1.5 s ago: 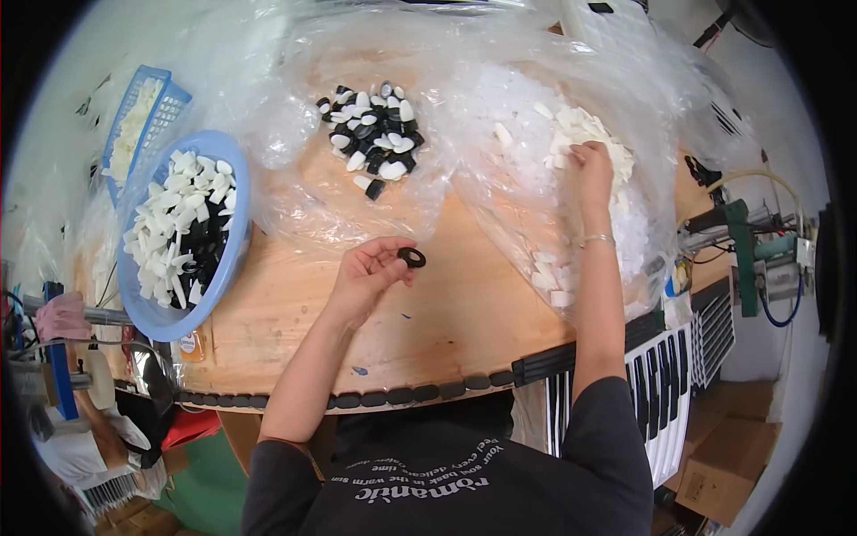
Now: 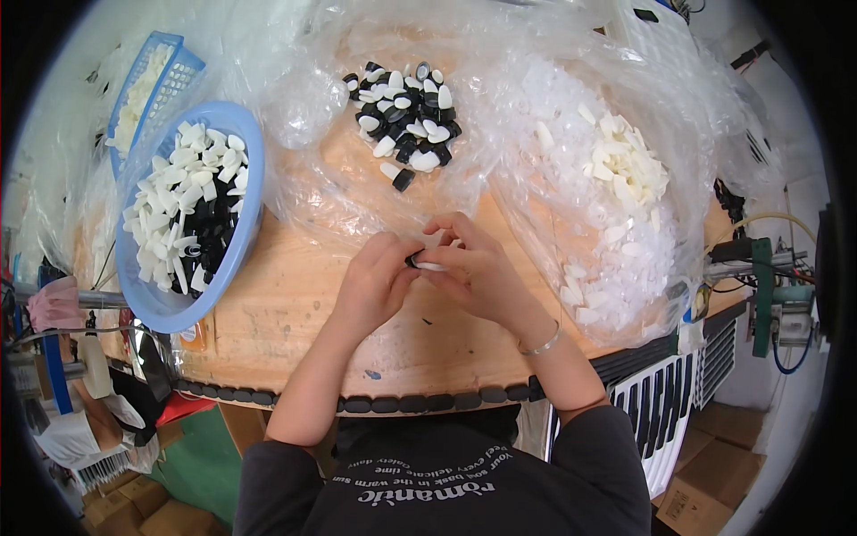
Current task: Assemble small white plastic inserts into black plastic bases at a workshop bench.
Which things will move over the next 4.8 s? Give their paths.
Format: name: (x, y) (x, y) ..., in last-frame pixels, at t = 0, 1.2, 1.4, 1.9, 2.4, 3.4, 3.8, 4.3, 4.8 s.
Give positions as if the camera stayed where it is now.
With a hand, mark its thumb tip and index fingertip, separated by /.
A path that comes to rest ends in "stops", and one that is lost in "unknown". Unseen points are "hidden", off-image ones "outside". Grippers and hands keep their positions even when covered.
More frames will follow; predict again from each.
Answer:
black oval plastic base: (414, 259) (420, 242) (436, 235) (421, 261) (430, 264) (423, 265) (422, 261) (415, 251) (413, 250)
cream plastic insert: (431, 267) (439, 238) (449, 229) hidden hidden hidden hidden hidden hidden
left hand: (411, 269)/(421, 246) (410, 251)/(409, 247) (410, 256)/(412, 254) (409, 264)/(413, 251) (411, 272)/(419, 254) (418, 272)/(426, 249) (419, 269)/(424, 246) (409, 261)/(407, 238) (405, 261)/(406, 238)
right hand: (432, 271)/(425, 259) (430, 250)/(444, 216) (438, 249)/(463, 208) (421, 271)/(433, 255) (427, 277)/(443, 247) (443, 274)/(436, 264) (440, 261)/(443, 259) (441, 260)/(441, 249) (434, 267)/(436, 258)

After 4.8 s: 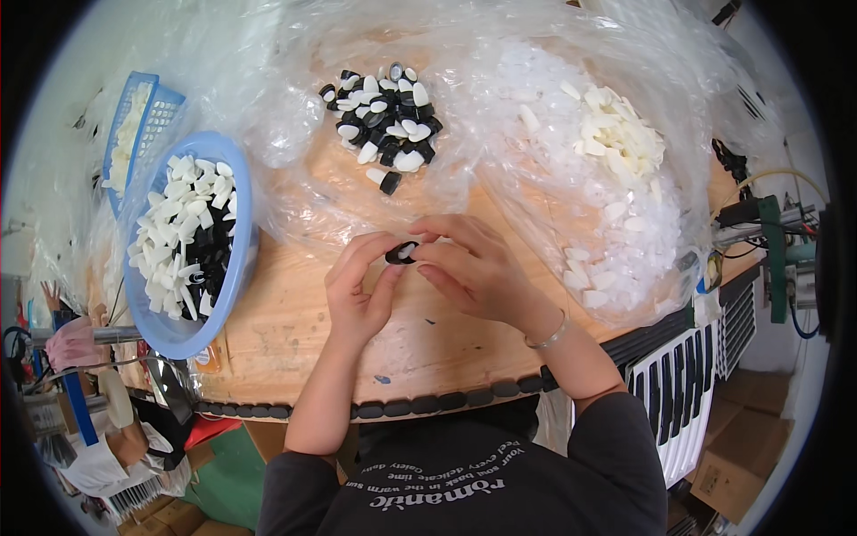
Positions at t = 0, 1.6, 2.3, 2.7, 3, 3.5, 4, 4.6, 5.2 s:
black oval plastic base: (403, 253) (408, 257) (410, 256) (419, 250) (418, 243) (404, 263) (364, 262) (406, 260) (413, 268)
white oval plastic insert: hidden hidden (401, 273) (397, 262) (397, 254) hidden hidden hidden hidden
translucent plastic insert: (407, 251) hidden hidden hidden hidden (403, 263) (364, 262) (406, 260) hidden
left hand: (399, 265)/(396, 242) (401, 266)/(400, 245) (398, 260)/(401, 265) (410, 265)/(406, 262) (413, 263)/(405, 242) (414, 271)/(396, 238) (380, 274)/(359, 237) (410, 272)/(400, 240) (413, 272)/(402, 248)
right hand: (426, 268)/(425, 259) (420, 274)/(420, 260) (418, 270)/(416, 261) (423, 257)/(417, 252) (421, 258)/(418, 252) (423, 274)/(425, 264) (562, 167)/(563, 157) (569, 201)/(577, 205) (422, 271)/(436, 273)

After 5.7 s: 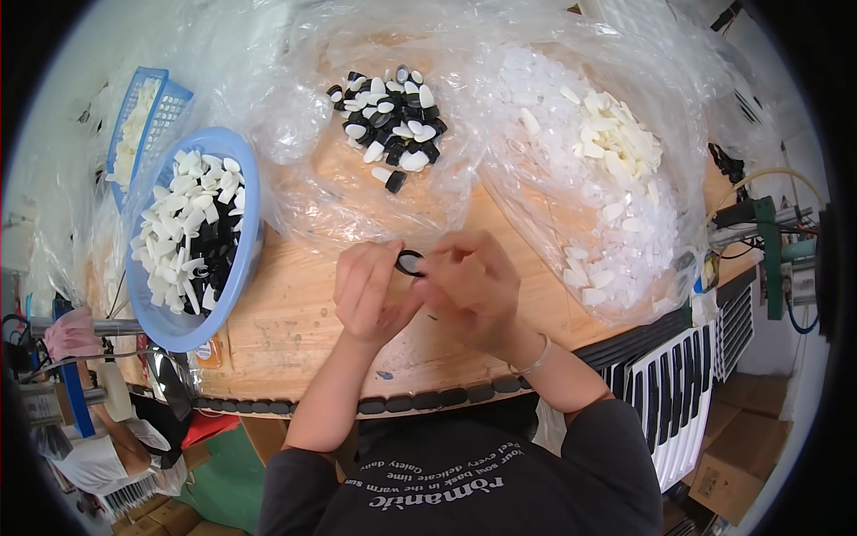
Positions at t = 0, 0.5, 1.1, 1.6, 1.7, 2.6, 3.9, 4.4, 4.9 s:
black oval plastic base: (410, 263) (419, 267) (416, 257) (380, 239) (388, 241) (417, 260) (372, 239) (374, 240) (395, 249)
translucent plastic insert: hidden hidden (415, 257) (380, 239) (388, 241) (417, 260) hidden hidden hidden
left hand: (415, 269)/(399, 243) (418, 272)/(414, 244) (415, 262)/(401, 235) (387, 253)/(370, 222) (393, 252)/(377, 222) (421, 276)/(414, 248) (378, 248)/(373, 221) (383, 249)/(377, 222) (387, 259)/(380, 232)
right hand: (425, 274)/(429, 260) (419, 269)/(409, 257) (441, 247)/(433, 239) (517, 146)/(523, 147) (521, 147)/(529, 148) (449, 242)/(455, 239) (384, 256)/(392, 248) (386, 257)/(392, 251) (391, 261)/(394, 257)

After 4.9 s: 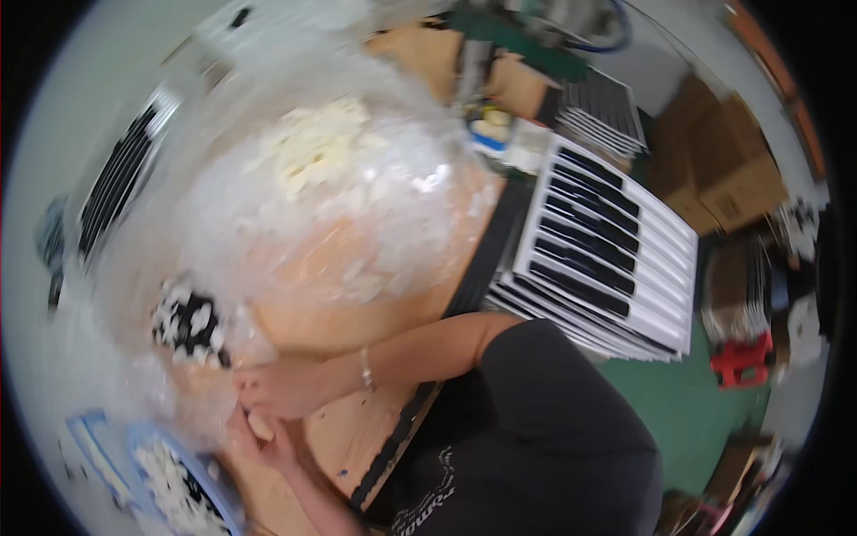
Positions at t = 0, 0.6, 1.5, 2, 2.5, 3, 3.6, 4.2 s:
black oval plastic base: (255, 402) (270, 397) (277, 388) (287, 399) (266, 369) (270, 388) (266, 374) (247, 415)
white oval plastic insert: (261, 426) hidden hidden hidden (265, 390) (269, 400) (266, 387) (240, 412)
translucent plastic insert: hidden (271, 394) (274, 378) hidden hidden hidden hidden (248, 417)
left hand: (264, 407)/(242, 398) (281, 400)/(250, 393) (291, 394)/(259, 381) (294, 404)/(263, 393) (276, 393)/(254, 384) (271, 394)/(273, 390) (256, 395)/(269, 397) (264, 409)/(233, 396)
right hand: (257, 413)/(259, 407) (269, 393)/(260, 385) (275, 383)/(265, 375) (283, 394)/(285, 398) (269, 382)/(261, 373) (271, 391)/(267, 391) (263, 377)/(264, 379) (256, 421)/(230, 410)

